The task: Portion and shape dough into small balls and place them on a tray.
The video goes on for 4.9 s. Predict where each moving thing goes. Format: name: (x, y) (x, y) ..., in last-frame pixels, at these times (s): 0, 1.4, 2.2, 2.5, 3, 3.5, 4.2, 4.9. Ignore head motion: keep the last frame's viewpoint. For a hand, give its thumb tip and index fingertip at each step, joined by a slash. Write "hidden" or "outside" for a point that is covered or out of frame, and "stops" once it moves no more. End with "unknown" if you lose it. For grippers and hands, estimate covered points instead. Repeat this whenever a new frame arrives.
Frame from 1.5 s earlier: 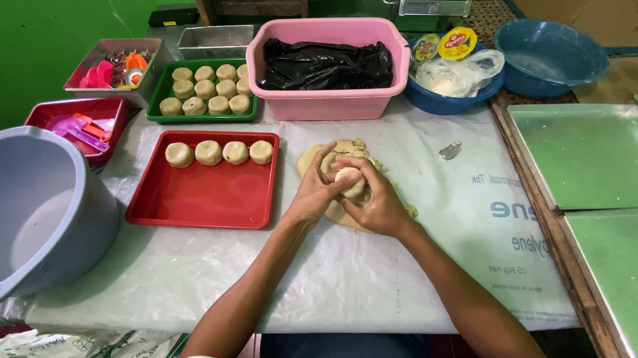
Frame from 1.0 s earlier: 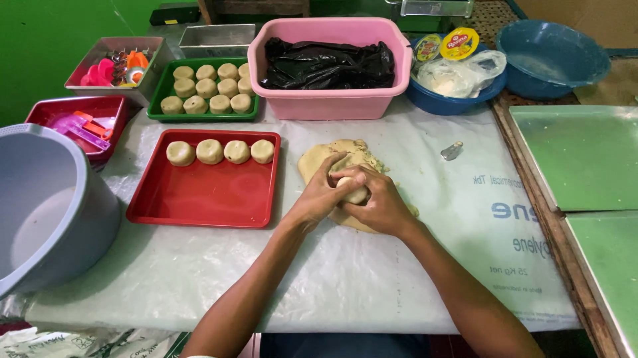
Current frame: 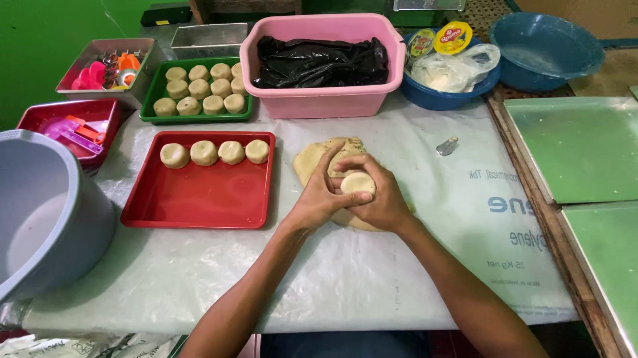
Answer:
round shaped dough ball: (358, 186) (361, 187) (349, 180) (341, 179) (354, 176) (357, 175) (351, 184) (389, 132)
left hand: (367, 197)/(341, 142) (365, 189)/(341, 147) (353, 178)/(327, 142) (353, 179)/(320, 137) (345, 173)/(322, 138) (344, 169)/(355, 169) (361, 192)/(338, 146) (338, 176)/(333, 151)
right hand: (339, 200)/(340, 170) (338, 192)/(344, 177) (339, 195)/(334, 163) (343, 195)/(334, 164) (349, 192)/(344, 159) (349, 181)/(349, 159) (341, 203)/(345, 169) (391, 142)/(391, 112)

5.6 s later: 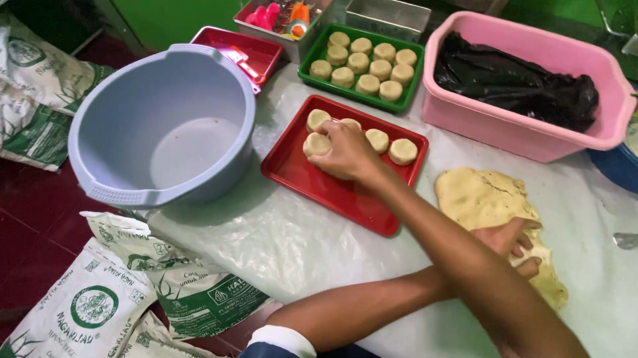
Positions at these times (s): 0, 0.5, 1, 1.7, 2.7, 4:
round shaped dough ball: (317, 145) (298, 147) stops
left hand: (532, 267)/(536, 226) (519, 256)/(519, 218) (510, 307)/(545, 258) (560, 271)/(574, 239) (545, 270)/(541, 198) (492, 178)/(502, 178)
right hand: (314, 158)/(320, 136) (316, 152)/(320, 139) (591, 175)/(588, 168) (568, 222)/(558, 212) (540, 217)/(547, 251) (509, 232)/(526, 193)

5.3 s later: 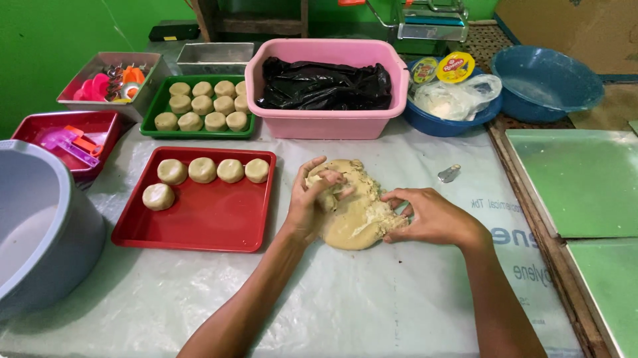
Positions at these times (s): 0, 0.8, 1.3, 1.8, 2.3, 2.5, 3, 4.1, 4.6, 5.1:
lumpy dough portion: (324, 189) (335, 191) (332, 190) (335, 196) (334, 195) (336, 197) (332, 211) (393, 194) (363, 193) (371, 188)
left hand: (332, 176)/(323, 157) (352, 199)/(338, 164) (349, 191)/(336, 162) (325, 176)/(334, 160) (355, 194)/(336, 165) (340, 187)/(329, 161) (326, 175)/(343, 179) (302, 168)/(327, 161) (349, 186)/(336, 165) (356, 193)/(333, 162)
right hand: (385, 244)/(386, 202) (397, 215)/(406, 220) (403, 204)/(395, 205) (386, 179)/(395, 158) (354, 201)/(351, 193) (373, 189)/(366, 181) (370, 189)/(363, 186) (378, 169)/(375, 200) (361, 195)/(354, 176) (360, 194)/(360, 181)

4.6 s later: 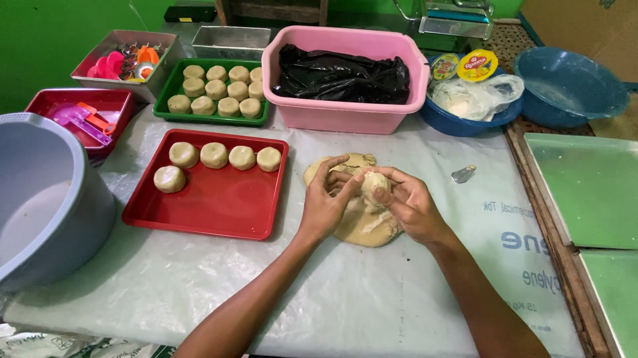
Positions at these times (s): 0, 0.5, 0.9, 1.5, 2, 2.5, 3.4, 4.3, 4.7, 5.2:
lumpy dough portion: (375, 188) (383, 184) (385, 185) (407, 184) (386, 174) (403, 181) (415, 194) (408, 189) (399, 177) (410, 198)
left hand: (360, 181)/(347, 159) (368, 188)/(346, 155) (368, 190)/(359, 167) (370, 205)/(376, 180) (376, 191)/(360, 161) (356, 178)/(349, 160) (358, 185)/(352, 166) (363, 189)/(358, 172) (356, 182)/(357, 170) (352, 181)/(361, 174)
right hand: (373, 190)/(366, 171) (372, 189)/(372, 176) (376, 190)/(369, 176) (413, 165)/(395, 159) (395, 188)/(387, 153) (424, 160)/(389, 160) (427, 160)/(404, 173) (421, 150)/(402, 177) (411, 169)/(388, 151) (420, 155)/(403, 187)

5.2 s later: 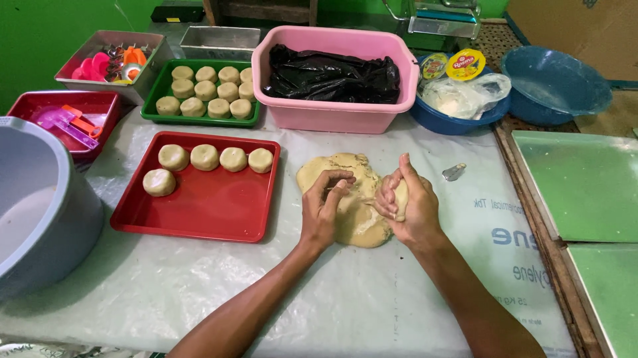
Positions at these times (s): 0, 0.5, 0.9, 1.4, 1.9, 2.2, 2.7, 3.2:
lumpy dough portion: (401, 197) (383, 180) (391, 186) (400, 192) (387, 182) (389, 186) (398, 187) (374, 181)
right hand: (410, 154)/(394, 186) (402, 165)/(376, 153) (403, 164)/(384, 156) (412, 150)/(402, 190) (406, 163)/(375, 152) (400, 158)/(380, 153) (403, 156)/(397, 189) (393, 169)/(369, 150)

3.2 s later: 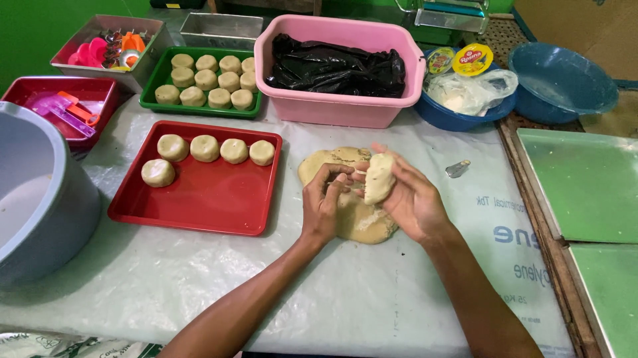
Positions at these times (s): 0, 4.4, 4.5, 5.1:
lumpy dough portion: (379, 177) (552, 21) outside (386, 74)
right hand: (398, 165)/(374, 144) (542, 30)/(544, 28) outside (377, 71)/(366, 63)

